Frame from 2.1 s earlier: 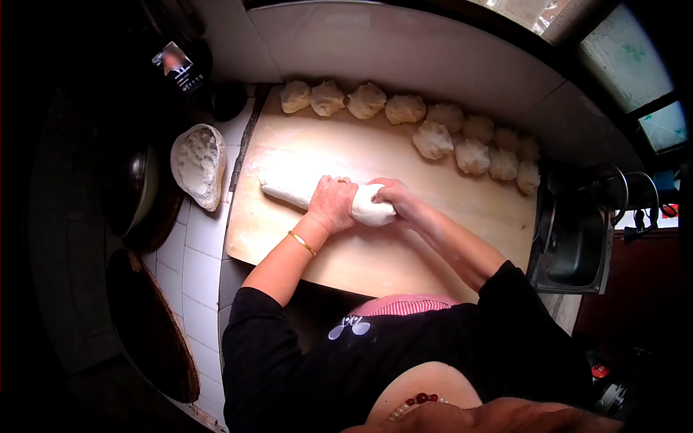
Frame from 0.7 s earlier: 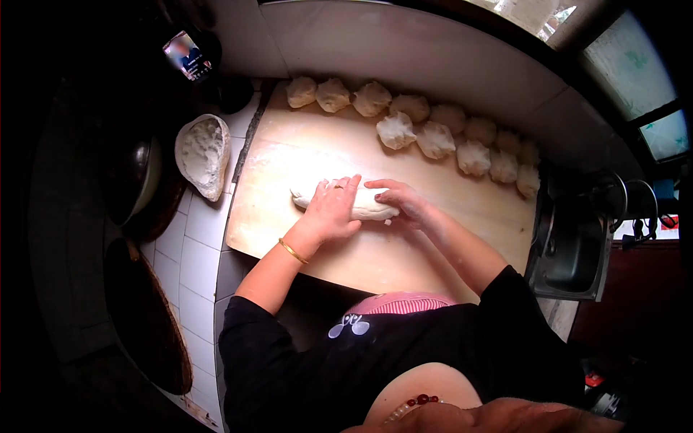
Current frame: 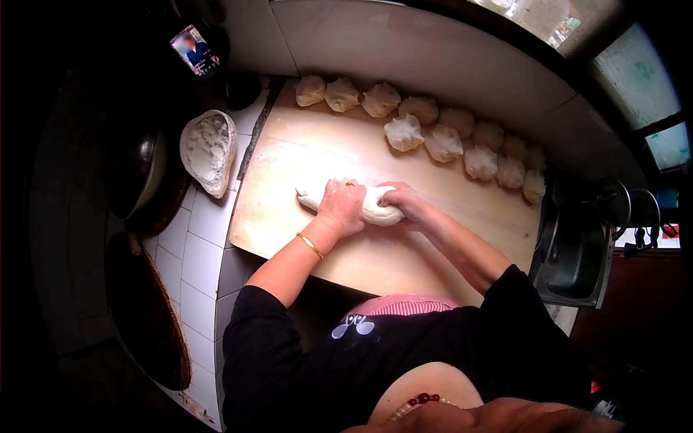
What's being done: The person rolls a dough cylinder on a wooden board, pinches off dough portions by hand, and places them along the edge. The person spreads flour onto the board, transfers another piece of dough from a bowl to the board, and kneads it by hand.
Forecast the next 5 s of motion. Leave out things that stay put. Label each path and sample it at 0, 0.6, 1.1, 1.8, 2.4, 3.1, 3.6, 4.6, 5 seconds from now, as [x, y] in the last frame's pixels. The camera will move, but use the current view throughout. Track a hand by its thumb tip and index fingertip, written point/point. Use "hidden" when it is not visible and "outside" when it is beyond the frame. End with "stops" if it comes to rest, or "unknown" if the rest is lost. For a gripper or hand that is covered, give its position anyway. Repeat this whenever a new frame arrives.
white dough cylinder: [336, 200] [327, 198] [332, 199] [321, 199] [316, 197] [317, 197] [306, 192] [285, 178] [300, 202]
small dough portion: [382, 206] [370, 178] [363, 128] stops
small dough portion: hidden hidden hidden hidden [347, 198] [308, 113] [328, 118] stops
left hand: [359, 212]/[358, 198] [371, 204]/[374, 187] [336, 221]/[339, 172] [326, 215]/[319, 166] [335, 201]/[331, 192] [337, 206]/[331, 192] [314, 190]/[310, 176] [293, 153]/[289, 162] [323, 208]/[315, 186]
right hand: [382, 202]/[368, 194] [379, 177]/[356, 153] [369, 137]/[358, 118] [329, 194]/[323, 182] [339, 192]/[335, 189] [312, 131]/[301, 104] [329, 169]/[324, 153] [350, 179]/[342, 171] [349, 182]/[342, 175]

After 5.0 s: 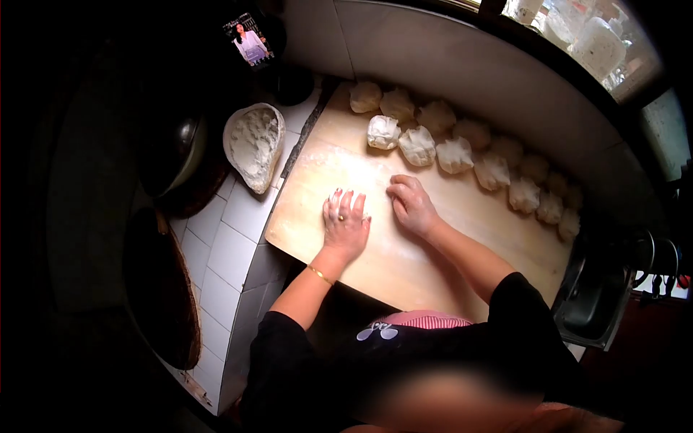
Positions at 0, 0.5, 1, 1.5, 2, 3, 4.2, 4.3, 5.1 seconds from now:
white dough cylinder: [345, 211] [336, 113] [344, 113] stops
left hand: [367, 220]/[364, 198] [351, 114]/[333, 94] [386, 148]/[362, 114] [380, 149]/[363, 113] [387, 158]/[376, 122] [492, 213]/[502, 183] [443, 279]/[445, 242] [441, 287]/[442, 251] [374, 290]/[366, 264]
right hand: [397, 198]/[392, 190] [398, 196]/[393, 189] [399, 194]/[393, 187] [408, 189]/[402, 163] [415, 189]/[410, 165] [511, 199]/[528, 177] [463, 269]/[482, 242] [459, 276]/[477, 248] [457, 274]/[474, 247]

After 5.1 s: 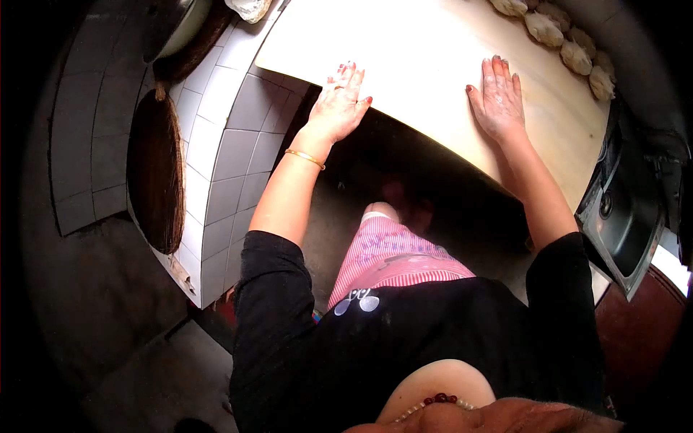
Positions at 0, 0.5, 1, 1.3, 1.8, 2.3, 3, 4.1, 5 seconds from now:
left hand: [369, 99]/[359, 68] [370, 98]/[362, 68] [340, 66]/[342, 41] outside outside outside [475, 117]/[485, 79] [409, 33]/[406, 6] outside

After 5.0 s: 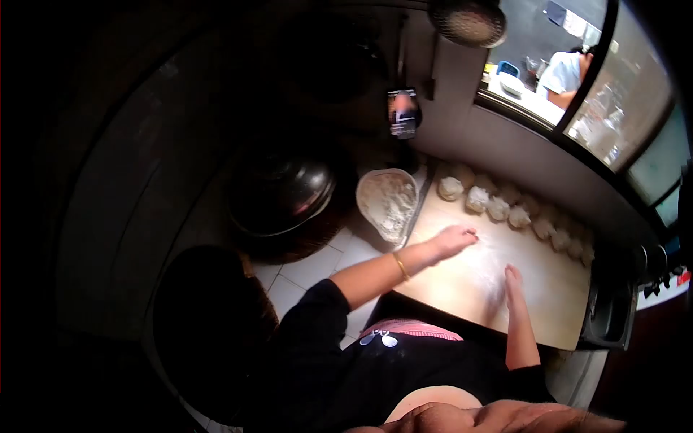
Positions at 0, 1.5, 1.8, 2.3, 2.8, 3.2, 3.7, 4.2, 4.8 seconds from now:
domed metal lid: [281, 193] [200, 299] [206, 307] [212, 302] [222, 296] [234, 288] hidden hidden hidden
large pale green bowl: [286, 197] [286, 197] [286, 197] [287, 188] [283, 192] [270, 200] [414, 172] [528, 213] [556, 227]
large lump of dough: hidden [277, 204] [277, 204] [278, 202] [281, 206] [277, 223] [421, 202] [529, 219] [544, 246]
left hand: [477, 240]/[476, 233] [172, 279]/[166, 275] [180, 290]/[181, 294] [234, 163]/[232, 159] [234, 170]/[230, 163] [205, 169]/[194, 155] [408, 133]/[426, 119] [561, 199]/[571, 197] [559, 238]/[570, 232]
right hand: [505, 269]/[506, 265] [432, 225]/[432, 216] [349, 222]/[349, 210] [322, 210]/[319, 209] [321, 215]/[324, 216] [329, 251]/[328, 246] [445, 249]/[437, 241] [520, 248]/[518, 240] [531, 227]/[543, 217]

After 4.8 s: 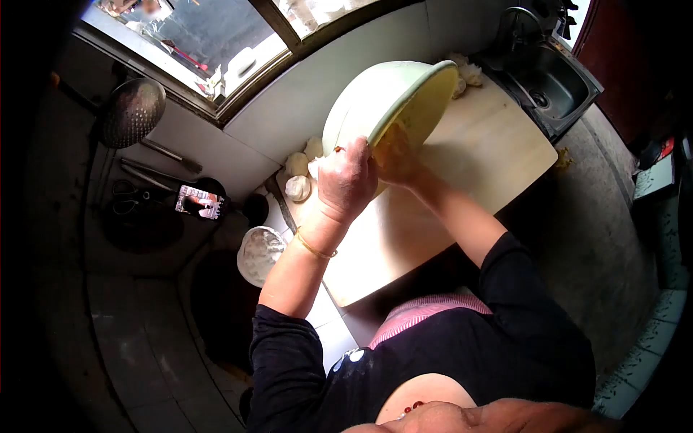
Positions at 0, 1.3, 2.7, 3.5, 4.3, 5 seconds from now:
domed metal lid: hidden hidden [294, 409] [205, 359] [223, 309] [218, 310]
large pale green bowl: [388, 119] [160, 257] [233, 313] stops
large lump of dough: [396, 146] [406, 185] [408, 178] [412, 180] [404, 184] [383, 191]
left hand: [366, 155]/[364, 142] [141, 320]/[131, 322] [272, 423]/[269, 425] [185, 375]/[184, 376] [194, 317]/[188, 316] [348, 204]/[369, 205]
right hand: [358, 157]/[360, 135] [387, 177]/[387, 162] [389, 169]/[390, 156] [396, 169]/[396, 156] [398, 167]/[396, 150] [382, 176]/[385, 152]

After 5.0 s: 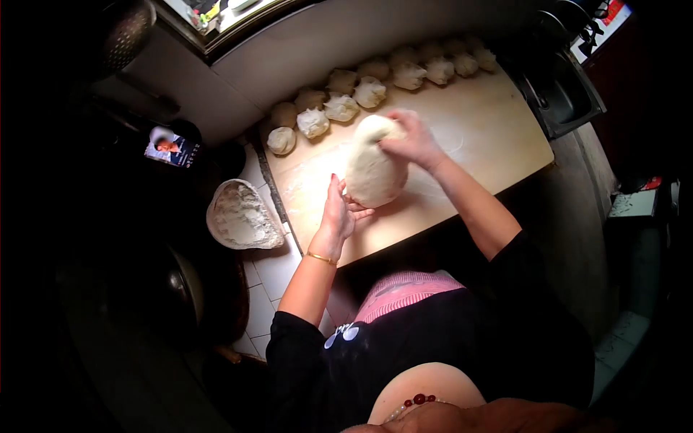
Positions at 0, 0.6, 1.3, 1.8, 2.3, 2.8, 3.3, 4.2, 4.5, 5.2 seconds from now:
large lump of dough: [376, 162] [406, 157] [408, 148] [396, 133] [410, 160] [395, 145] [394, 142] [393, 124] [390, 125] [414, 142]
left hand: [334, 172]/[355, 176] [349, 144]/[372, 147] [398, 117]/[368, 108] [375, 95]/[362, 92] [381, 145]/[369, 141] [409, 140]/[392, 114] [376, 98]/[356, 89] [414, 121]/[404, 96] [400, 99]/[388, 86] [425, 152]/[411, 128]
right hand: [381, 144]/[388, 117] [442, 205]/[432, 201] [385, 134]/[374, 115] [373, 107]/[369, 96] [389, 169]/[386, 155] [379, 143]/[371, 129] [365, 123]/[368, 118] [381, 129]/[372, 115] [377, 121]/[373, 112] [421, 151]/[418, 127]

